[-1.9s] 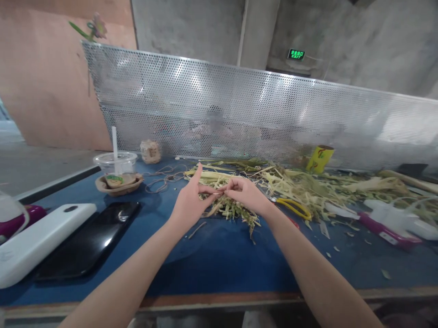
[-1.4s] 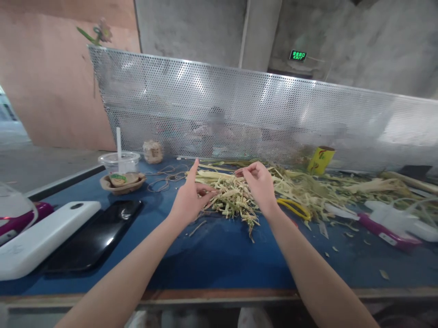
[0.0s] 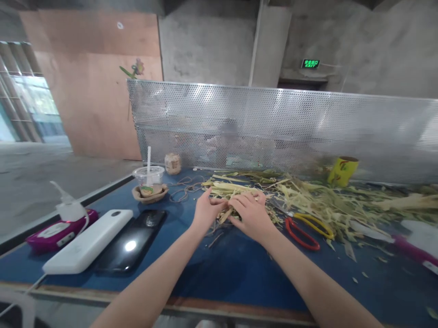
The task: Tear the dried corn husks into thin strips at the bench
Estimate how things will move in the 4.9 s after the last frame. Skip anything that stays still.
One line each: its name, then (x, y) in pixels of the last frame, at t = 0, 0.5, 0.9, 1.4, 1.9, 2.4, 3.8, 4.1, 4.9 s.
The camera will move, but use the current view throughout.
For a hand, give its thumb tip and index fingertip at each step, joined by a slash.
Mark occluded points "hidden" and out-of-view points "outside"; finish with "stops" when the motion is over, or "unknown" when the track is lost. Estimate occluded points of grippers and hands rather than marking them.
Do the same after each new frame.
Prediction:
braided green corn husk piece: (229, 213) (230, 218) (229, 217) (232, 218) (250, 219) (256, 222) (236, 210) (236, 209) (254, 219)
left hand: (228, 202)/(212, 184) (229, 205)/(209, 183) (231, 207)/(212, 185) (233, 205)/(214, 184) (234, 203)/(219, 175) (237, 206)/(226, 177) (235, 200)/(219, 180) (234, 199)/(217, 180) (231, 202)/(223, 175)
right hand: (229, 215)/(228, 209) (245, 201)/(231, 213) (229, 213)/(228, 207) (236, 205)/(234, 208) (244, 199)/(235, 195) (242, 205)/(238, 204) (235, 203)/(235, 200) (239, 202)/(237, 203) (245, 191)/(234, 197)

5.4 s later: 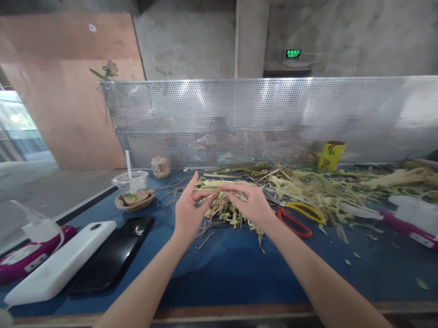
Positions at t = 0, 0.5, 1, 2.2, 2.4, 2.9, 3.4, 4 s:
braided green corn husk piece: (240, 215) (226, 207) (227, 205) (237, 217) (238, 220) (239, 223) (247, 230) (246, 230)
left hand: (215, 194)/(196, 172) (218, 195)/(200, 178) (219, 194)/(202, 176) (221, 200)/(205, 175) (221, 200)/(203, 176) (225, 209)/(205, 182) (234, 217)/(216, 192) (236, 214)/(220, 196)
right hand: (226, 193)/(219, 189) (224, 197)/(219, 198) (228, 195)/(229, 196) (228, 199)/(219, 198) (227, 205)/(217, 199) (230, 208)/(222, 208) (241, 218)/(231, 217) (244, 219)/(232, 216)

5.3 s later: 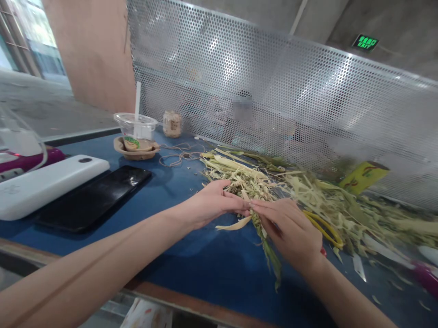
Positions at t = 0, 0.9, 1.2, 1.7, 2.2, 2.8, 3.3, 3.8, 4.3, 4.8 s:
braided green corn husk piece: (259, 228) (261, 229) (262, 229) (262, 228) (261, 235) (263, 245) (257, 235) (243, 232) (249, 228) (246, 228)
left hand: (252, 206)/(230, 182) (251, 206)/(228, 178) (251, 208)/(228, 179) (253, 206)/(228, 180) (253, 212)/(229, 182) (258, 223)/(241, 176) (255, 209)/(243, 180) (255, 212)/(246, 175) (256, 212)/(244, 171) (254, 205)/(244, 175)
right hand: (261, 214)/(252, 212) (260, 209)/(250, 204) (262, 207)/(254, 209) (261, 211)/(256, 214) (262, 215)/(261, 209) (265, 231)/(262, 217) (261, 220)/(253, 212) (263, 226)/(261, 198) (264, 225)/(264, 203) (264, 220)/(263, 196)

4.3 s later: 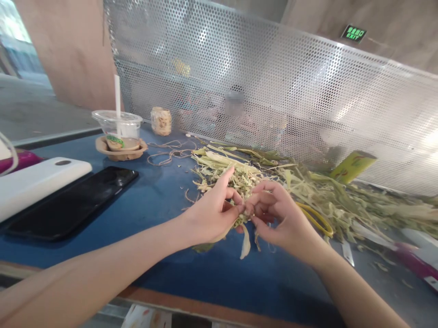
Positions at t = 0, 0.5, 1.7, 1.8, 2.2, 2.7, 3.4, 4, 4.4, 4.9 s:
braided green corn husk piece: (238, 224) (235, 224) (238, 223) (241, 223) (247, 228) (242, 228) (245, 223) (245, 222) (245, 221) (252, 228)
left hand: (245, 207)/(233, 167) (243, 200)/(233, 170) (243, 195)/(230, 172) (240, 189)/(229, 173) (250, 203)/(234, 176) (250, 213)/(238, 176) (250, 203)/(229, 169) (251, 203)/(229, 169) (248, 202)/(229, 170) (252, 198)/(234, 177)
right hand: (253, 220)/(252, 198) (253, 215)/(251, 191) (252, 213)/(242, 209) (255, 213)/(244, 209) (259, 216)/(252, 213) (256, 216)/(251, 216) (259, 209)/(256, 195) (261, 210)/(257, 203) (258, 211)/(251, 207) (259, 216)/(249, 215)

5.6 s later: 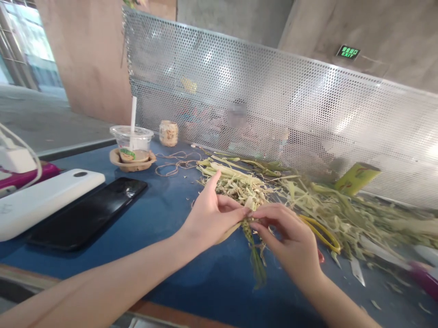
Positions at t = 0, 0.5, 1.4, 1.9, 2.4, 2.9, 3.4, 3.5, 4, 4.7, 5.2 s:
braided green corn husk piece: (249, 234) (257, 233) (259, 243) (255, 232) (254, 232) (251, 236) (252, 234) (252, 238) (255, 236) (261, 231) (261, 225)
left hand: (254, 209)/(217, 172) (258, 206)/(222, 175) (262, 220)/(231, 179) (253, 215)/(225, 168) (255, 215)/(220, 167) (256, 212)/(221, 166) (257, 211)/(220, 169) (259, 214)/(222, 172) (258, 206)/(222, 174) (263, 228)/(218, 150) (252, 220)/(249, 154)
right hand: (257, 223)/(253, 222) (263, 215)/(265, 219) (269, 222)/(281, 212) (256, 228)/(260, 244) (260, 227)/(267, 248) (262, 236)/(267, 259) (259, 228)/(262, 249) (255, 236)/(258, 253) (254, 215)/(250, 220) (260, 215)/(257, 227) (262, 207)/(269, 236)

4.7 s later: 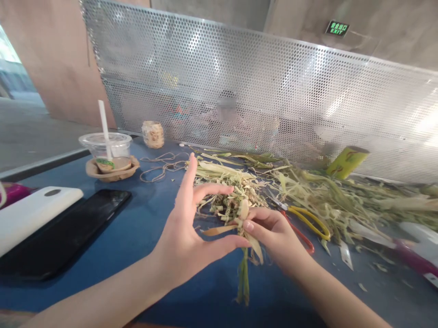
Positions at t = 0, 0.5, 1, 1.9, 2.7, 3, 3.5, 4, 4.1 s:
braided green corn husk piece: (244, 237) (241, 234) (238, 231) (245, 232) (244, 234) (239, 233) (239, 228) (241, 221) (242, 221)
left hand: (243, 237)/(192, 156) (234, 227)/(215, 165) (240, 229)/(223, 174) (235, 226)/(247, 198) (235, 229)/(238, 186) (228, 219)/(228, 170) (241, 235)/(221, 169) (230, 222)/(221, 174) (230, 222)/(219, 175)
right hand: (241, 222)/(242, 232) (245, 212)/(255, 240) (244, 212)/(257, 233) (247, 211)/(246, 228) (245, 212)/(247, 230) (244, 213)/(247, 231) (246, 211)/(248, 224) (248, 207)/(250, 226) (247, 206)/(250, 226)

